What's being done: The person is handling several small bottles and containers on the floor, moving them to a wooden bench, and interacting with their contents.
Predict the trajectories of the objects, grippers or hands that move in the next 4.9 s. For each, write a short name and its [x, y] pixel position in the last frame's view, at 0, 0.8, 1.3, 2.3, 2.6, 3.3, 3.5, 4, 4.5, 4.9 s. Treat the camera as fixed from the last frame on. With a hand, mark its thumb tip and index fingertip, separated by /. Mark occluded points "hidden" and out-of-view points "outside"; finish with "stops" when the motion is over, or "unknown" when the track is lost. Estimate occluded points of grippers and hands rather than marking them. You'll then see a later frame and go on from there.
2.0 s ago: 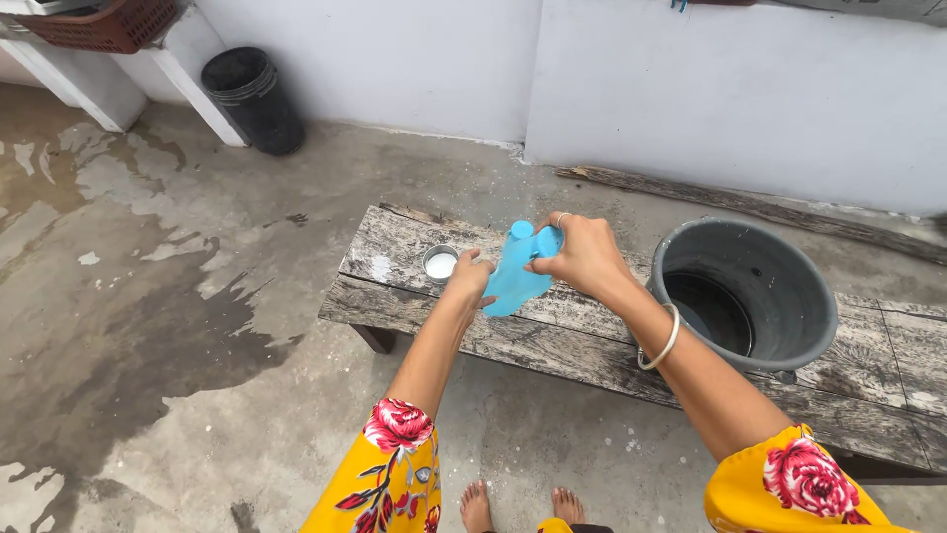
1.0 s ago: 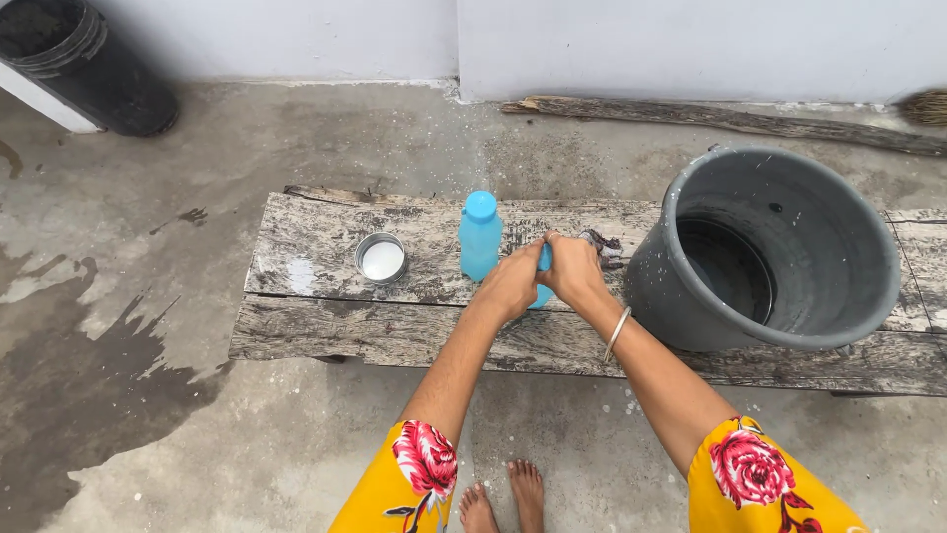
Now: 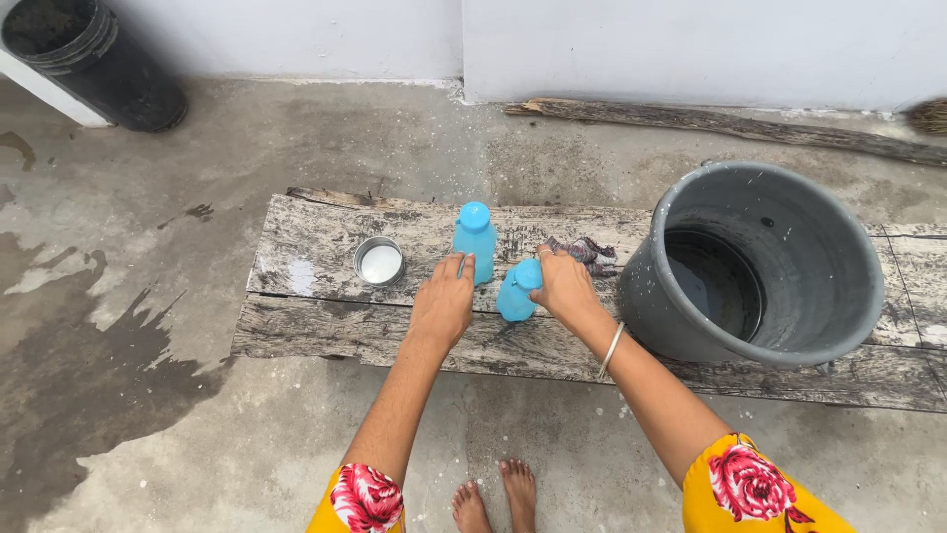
blue plastic water bottle: [519, 292] [531, 309] [531, 309] hidden hidden hidden hidden hidden hidden hidden
left hand: [453, 296]/[466, 254] [507, 347]/[552, 294] outside outside outside outside outside outside outside outside
right hand: [534, 297]/[545, 258] [722, 423]/[750, 365] outside outside outside outside outside outside unknown

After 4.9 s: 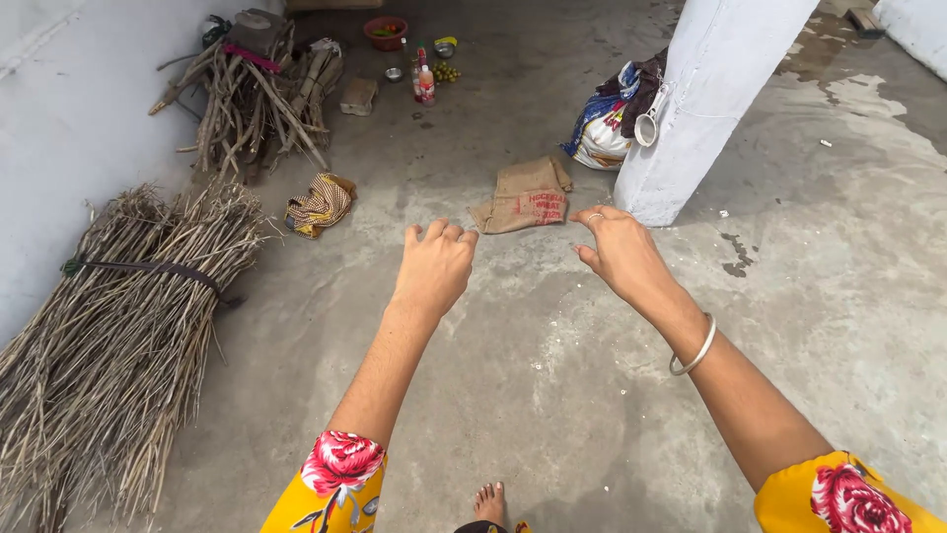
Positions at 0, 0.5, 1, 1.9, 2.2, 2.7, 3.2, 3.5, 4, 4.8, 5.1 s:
left hand: [451, 257]/[464, 238] [469, 103]/[479, 90] [470, 24]/[472, 13] outside outside outside outside outside outside [406, 39]/[405, 37] [410, 64]/[408, 64]
right hand: [576, 252]/[576, 218] [565, 99]/[564, 74] [548, 18]/[545, 1] outside outside outside outside outside outside [436, 26]/[430, 22] [432, 55]/[427, 49]

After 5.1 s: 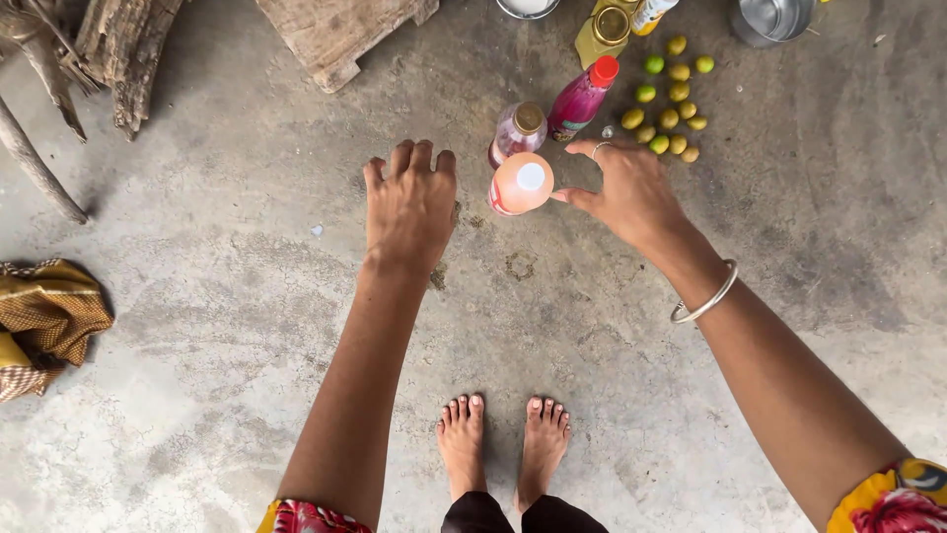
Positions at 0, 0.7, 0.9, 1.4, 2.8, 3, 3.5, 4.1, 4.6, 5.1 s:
left hand: [430, 184]/[439, 164] [417, 202]/[431, 181] [426, 193]/[438, 172] [434, 194]/[447, 171] unknown
right hand: [557, 199]/[573, 149] [524, 203]/[532, 161] [503, 212]/[521, 155] [510, 223]/[536, 167] unknown

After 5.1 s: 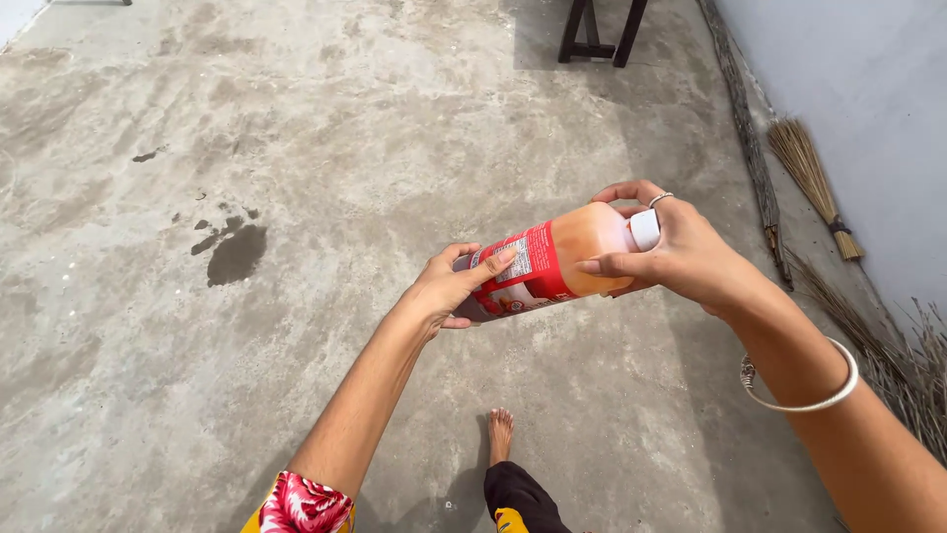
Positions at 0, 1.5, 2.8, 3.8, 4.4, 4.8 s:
red-labelled orange bottle with white cap: [550, 262] outside outside outside outside outside
left hand: [509, 256]/[474, 249] outside outside outside outside outside
right hand: [592, 268]/[599, 204] outside outside outside outside outside

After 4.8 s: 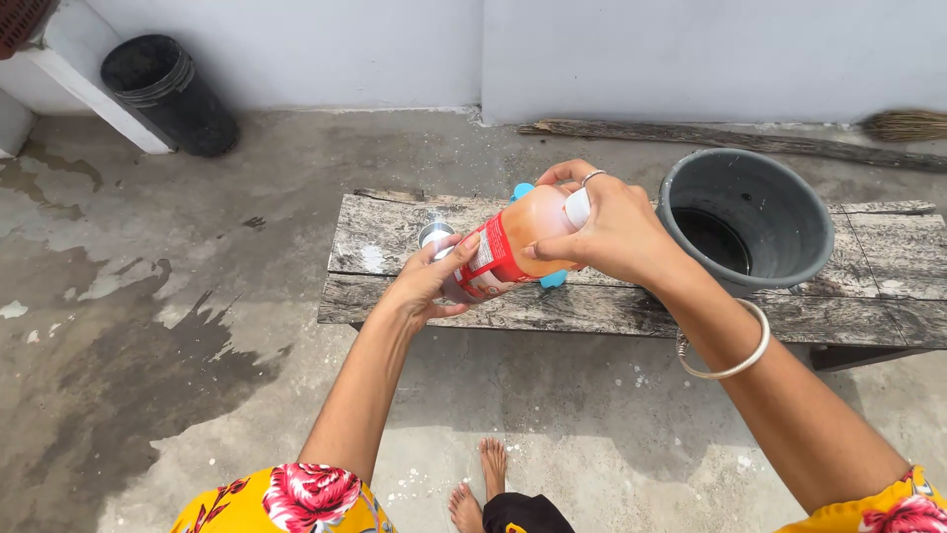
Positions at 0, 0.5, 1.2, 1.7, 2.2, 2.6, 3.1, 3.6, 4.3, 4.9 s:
red-labelled orange bottle with white cap: [506, 247] [488, 238] [488, 256] [483, 259] [482, 261] [489, 258] [489, 258] hidden hidden hidden
left hand: [471, 239]/[463, 239] [476, 219]/[487, 228] [490, 256]/[490, 242] [480, 253]/[482, 239] [464, 245]/[470, 230] [449, 228]/[469, 210] [619, 240]/[647, 225] outside outside outside
right hand: [534, 255]/[546, 193] [486, 246]/[496, 200] [478, 265]/[486, 234] [482, 272]/[491, 241] [479, 275]/[497, 226] [537, 277]/[561, 246] [754, 352]/[792, 325] outside outside outside

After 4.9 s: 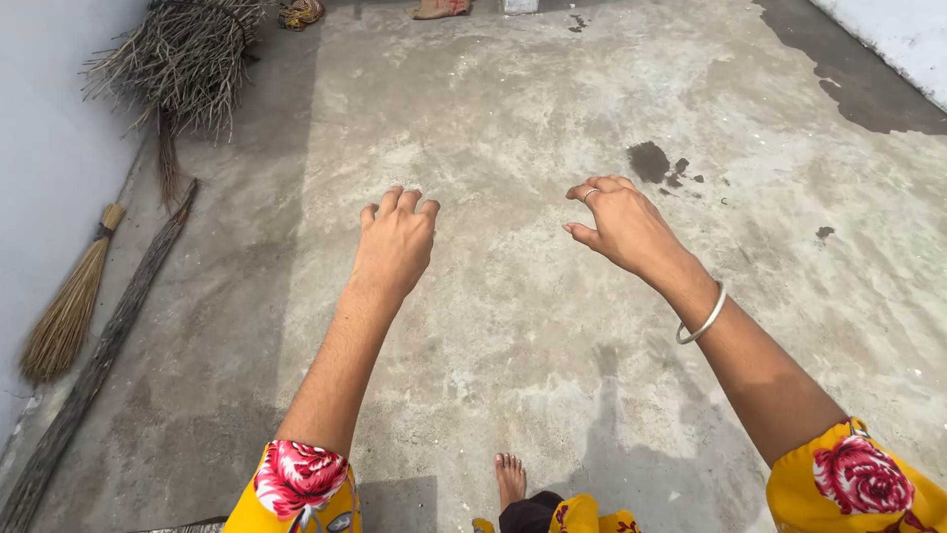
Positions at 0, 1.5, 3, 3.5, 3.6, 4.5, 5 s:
left hand: [418, 230]/[425, 210] outside outside outside outside outside outside
right hand: [570, 231]/[575, 199] outside outside outside outside outside outside

